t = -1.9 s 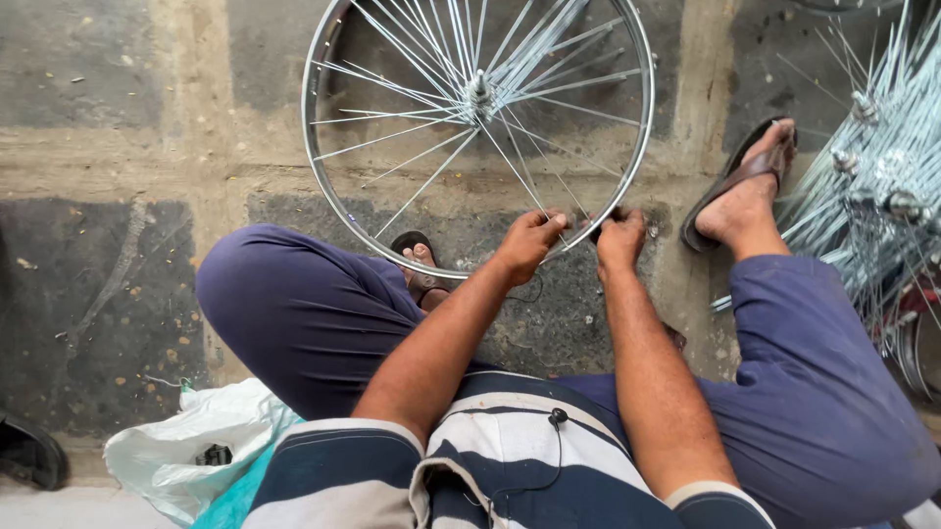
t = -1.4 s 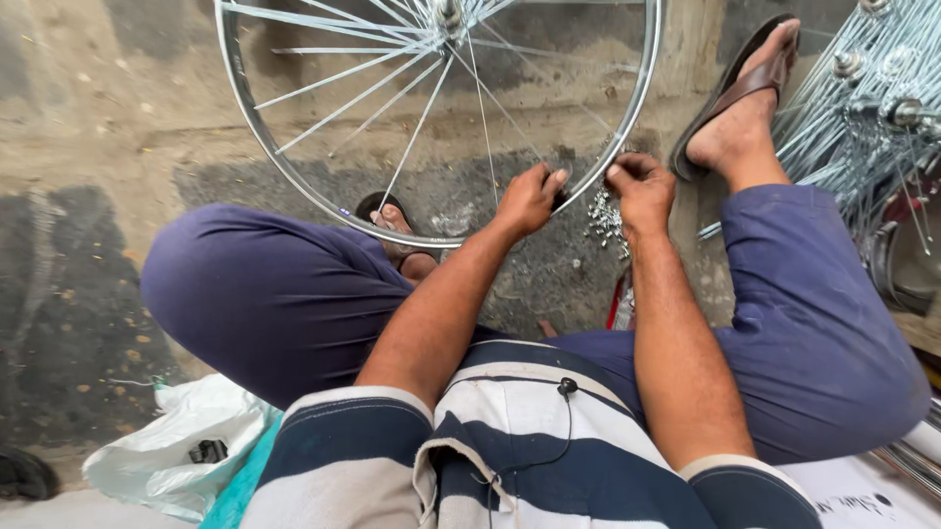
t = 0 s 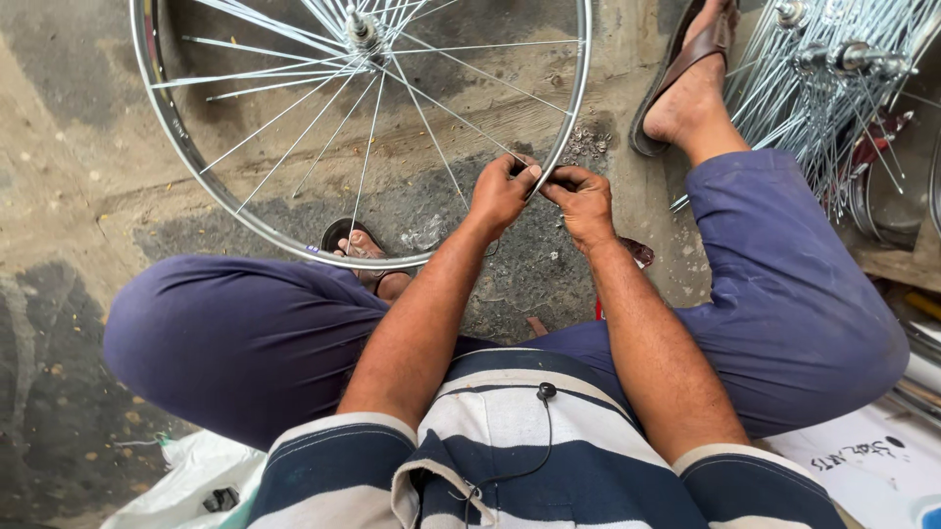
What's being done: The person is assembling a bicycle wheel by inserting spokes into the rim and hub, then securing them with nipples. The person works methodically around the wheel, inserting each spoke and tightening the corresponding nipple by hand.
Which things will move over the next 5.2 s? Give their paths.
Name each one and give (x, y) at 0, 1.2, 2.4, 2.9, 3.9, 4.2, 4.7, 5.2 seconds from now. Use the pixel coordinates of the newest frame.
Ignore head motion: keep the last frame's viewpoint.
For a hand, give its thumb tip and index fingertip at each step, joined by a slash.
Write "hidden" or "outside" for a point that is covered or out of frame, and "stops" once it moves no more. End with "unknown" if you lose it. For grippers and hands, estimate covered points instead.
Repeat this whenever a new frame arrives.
spoked bicycle wheel with chrome rim: (363, 40) (366, 31) (368, 32) (374, 40) (382, 57) (369, 67) (370, 62) (371, 51)
thin steel spoke: (451, 113) (449, 123) (454, 112) (455, 112) (480, 91) stops
thin steel spoke: (431, 132) (431, 132) (431, 132) (431, 132) (450, 108) (453, 108) stops
small silver spoke nipple: hidden hidden hidden (592, 140) (554, 181) (545, 191) (537, 192) (536, 195)
left hand: (537, 169)/(530, 170) (542, 163)/(526, 172) (542, 166)/(528, 164) (541, 164)/(529, 170) (515, 173)/(508, 175) (521, 163)/(511, 174) (524, 162)/(515, 178) (528, 169)/(521, 178)
right hand: (542, 184)/(545, 177) (594, 132)/(599, 127) (569, 188)/(573, 184) (605, 138)/(602, 129) (587, 135)/(591, 124) (547, 192)/(555, 179) (535, 195)/(555, 186) (535, 188)/(540, 183)

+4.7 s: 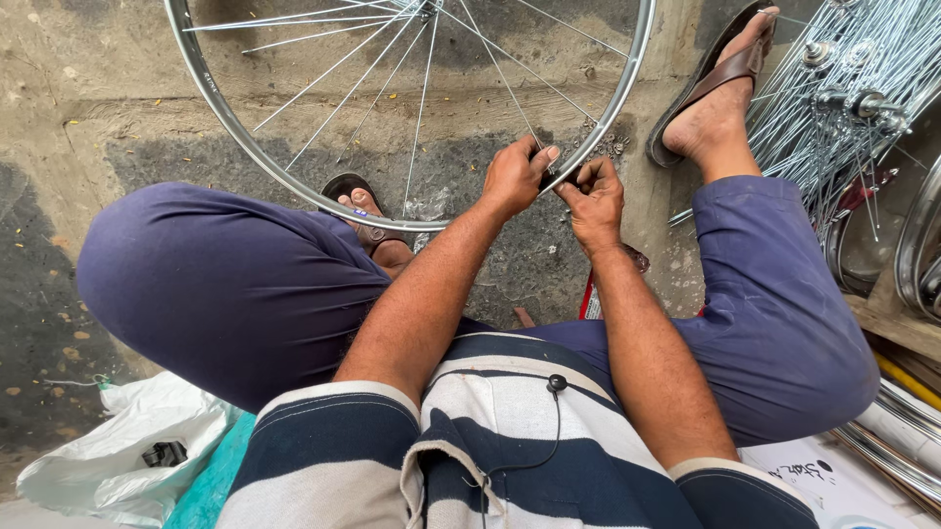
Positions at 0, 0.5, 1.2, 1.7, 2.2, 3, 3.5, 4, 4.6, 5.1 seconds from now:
spoked bicycle wheel with chrome rim: (416, 6) outside outside outside outside outside outside outside outside outside
thin steel spoke: (498, 73) (502, 70) (509, 61) (512, 65) (512, 69) (505, 64) (508, 67) (503, 67) (510, 65) (513, 60)
small silver spoke nipple: hidden hidden hidden hidden hidden hidden (631, 146) (621, 144) (590, 153) (574, 158)
left hand: (555, 148)/(540, 163) (558, 157)/(547, 165) (570, 165)/(558, 163) (572, 156)/(547, 162) (572, 158)/(551, 163) (565, 158)/(544, 167) (558, 160)/(552, 159) (562, 160)/(543, 167) (564, 154)/(543, 162) (573, 163)/(569, 147)
right hand: (557, 184)/(580, 179) (559, 177)/(564, 173) (613, 129)/(615, 127) (619, 144)/(619, 137) (598, 180)/(587, 178) (608, 154)/(609, 153) (645, 143)/(646, 139) (633, 151)/(632, 138) (600, 152)/(597, 145) (587, 156)/(582, 151)

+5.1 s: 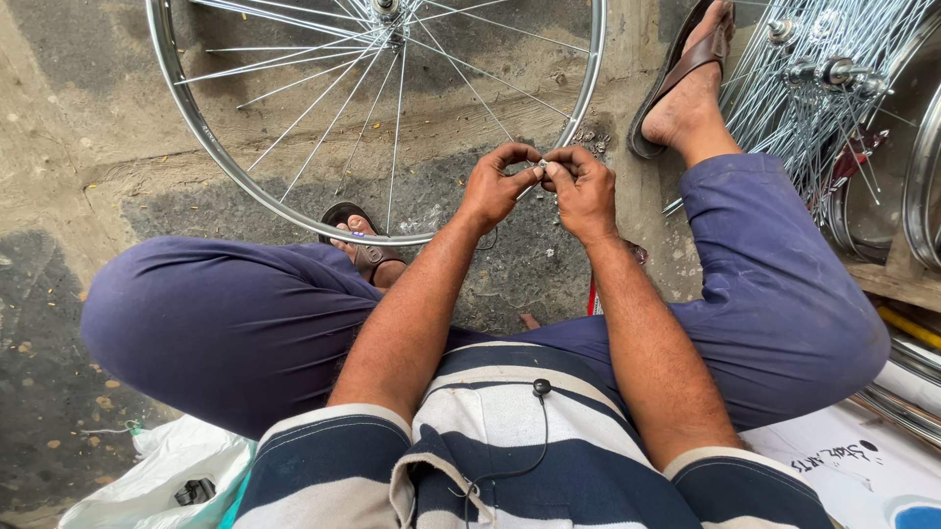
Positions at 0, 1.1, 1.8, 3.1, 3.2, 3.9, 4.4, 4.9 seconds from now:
spoked bicycle wheel with chrome rim: (385, 15) (377, 19) (372, 27) (378, 28) (380, 29) (374, 49) (390, 42) (354, 47)
thin steel spoke: hidden hidden hidden hidden hidden (316, 127) (444, 116) (433, 113)
thin steel spoke: hidden hidden (406, 86) (420, 111) stops
left hand: (541, 172)/(537, 156) (493, 140)/(474, 124) (441, 121)/(421, 119) (355, 51)/(355, 42) (347, 42)/(345, 30) (302, 122)/(293, 149) (513, 169)/(508, 168) (514, 168)/(514, 174)
right hand: (552, 163)/(547, 158) (551, 163)/(555, 151) (571, 149)/(573, 144) (571, 145)/(574, 142) (570, 145)/(574, 143) (568, 141)/(570, 139) (574, 136)/(573, 134) (559, 168)/(566, 159)

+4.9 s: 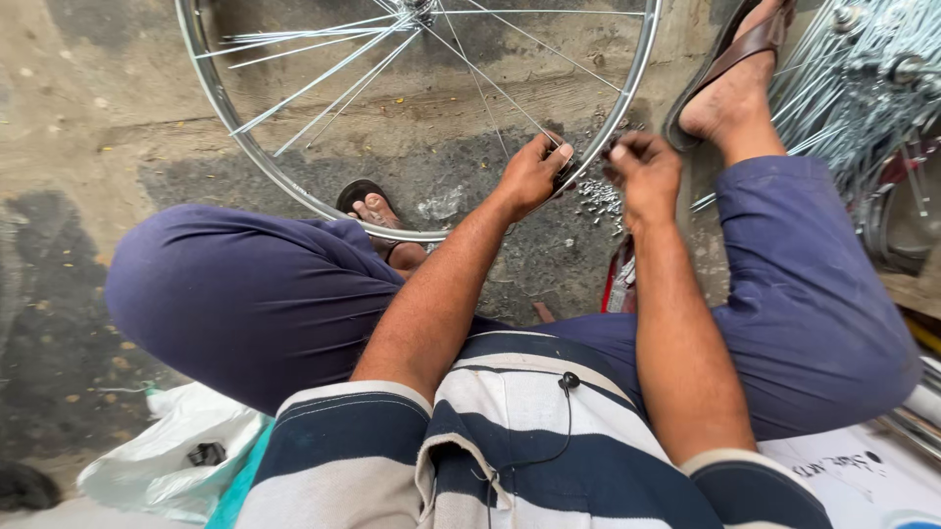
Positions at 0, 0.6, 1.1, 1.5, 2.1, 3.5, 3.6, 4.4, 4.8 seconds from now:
spoked bicycle wheel with chrome rim: (415, 7) (410, 11) outside outside outside outside outside outside outside
thin steel spoke: (490, 84) (489, 84) (495, 77) (494, 79) (499, 72) (500, 73) (502, 79) (500, 84) (513, 84)
left hand: (569, 148)/(567, 154) (572, 141)/(570, 152) (575, 141)/(574, 150) (578, 137)/(568, 139) (579, 145)/(565, 153) (582, 147)/(572, 148) (583, 143)/(570, 146) (583, 144)/(569, 153) (584, 150)/(586, 159)
right hand: (616, 151)/(624, 141) (583, 165)/(605, 155) (586, 162)/(606, 152) (584, 161)/(590, 149) (568, 185)/(567, 192) (613, 142)/(620, 138) (627, 148)/(633, 142) (597, 163)/(602, 163) (599, 161)/(603, 154)

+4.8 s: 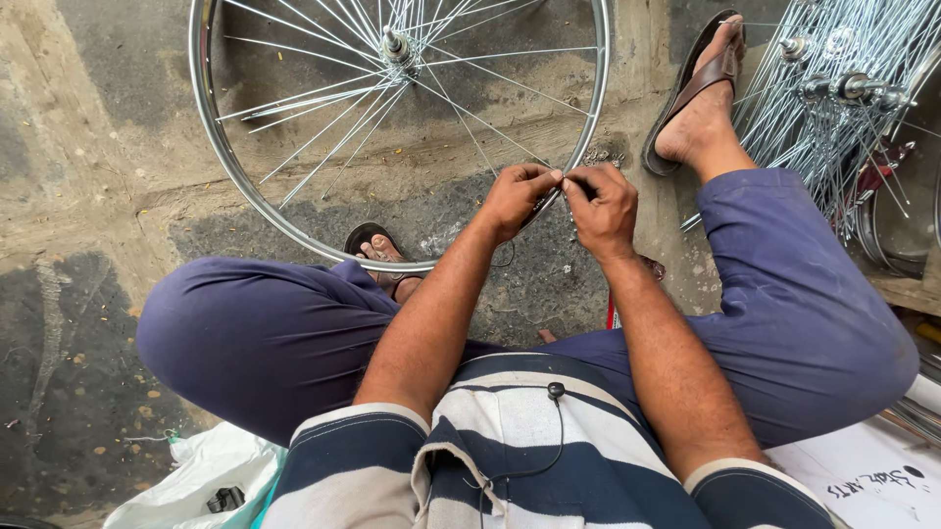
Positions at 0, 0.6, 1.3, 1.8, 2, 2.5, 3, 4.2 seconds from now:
spoked bicycle wheel with chrome rim: (396, 53) (397, 51) (404, 56) (387, 73) (391, 72) (391, 66) (393, 48) (393, 32)
thin steel spoke: (479, 122) (477, 120) (494, 100) stops
thin steel spoke: (460, 121) (460, 121) (460, 121) (469, 114) (470, 113) (471, 112) (472, 108) (487, 92)
left hand: (556, 175)/(559, 182) (561, 179)/(563, 174) (519, 172)/(503, 155) (535, 175)/(532, 176) (536, 173)/(533, 173) (537, 171)/(535, 173) (541, 173)/(540, 175) (557, 176)/(542, 184)
right hand: (566, 182)/(569, 176) (568, 184)/(570, 176) (581, 168)/(586, 162) (569, 190)/(583, 177) (556, 198)/(579, 182) (555, 195)/(577, 190) (557, 193)/(570, 185) (612, 132)/(614, 130)

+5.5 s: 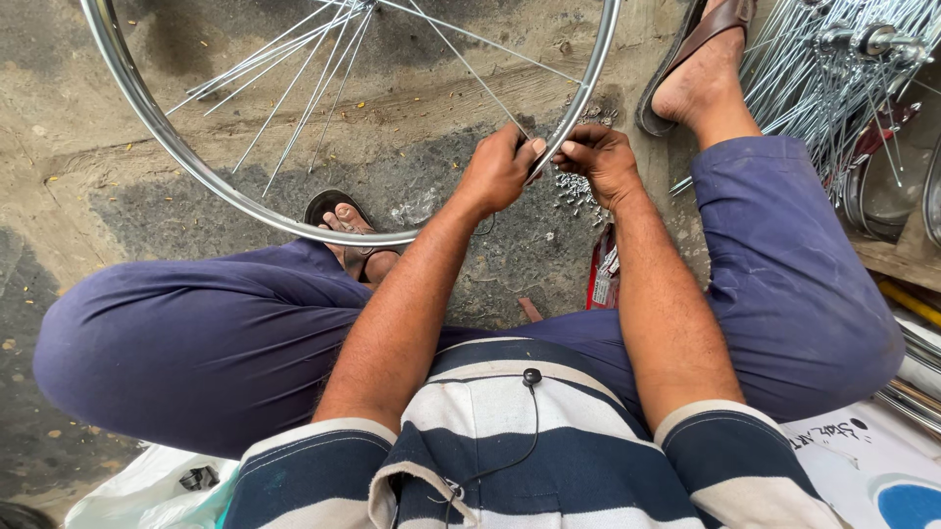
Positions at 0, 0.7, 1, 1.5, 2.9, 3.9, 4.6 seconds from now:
spoked bicycle wheel with chrome rim: (353, 4) outside outside outside outside (357, 2) outside
thin steel spoke: hidden hidden hidden hidden hidden (232, 93) (444, 98)
left hand: (538, 143)/(533, 150) (540, 153)/(527, 148) (541, 146)/(531, 147) (533, 143)/(524, 136) (430, 66)/(430, 69) (275, 52)/(270, 82) (518, 156)/(516, 165)
right hand: (565, 146)/(566, 136) (552, 164)/(550, 164) (571, 138)/(571, 136) (569, 145)/(571, 138) (566, 133)/(573, 120) (576, 123)/(584, 110) (580, 107)/(587, 100)

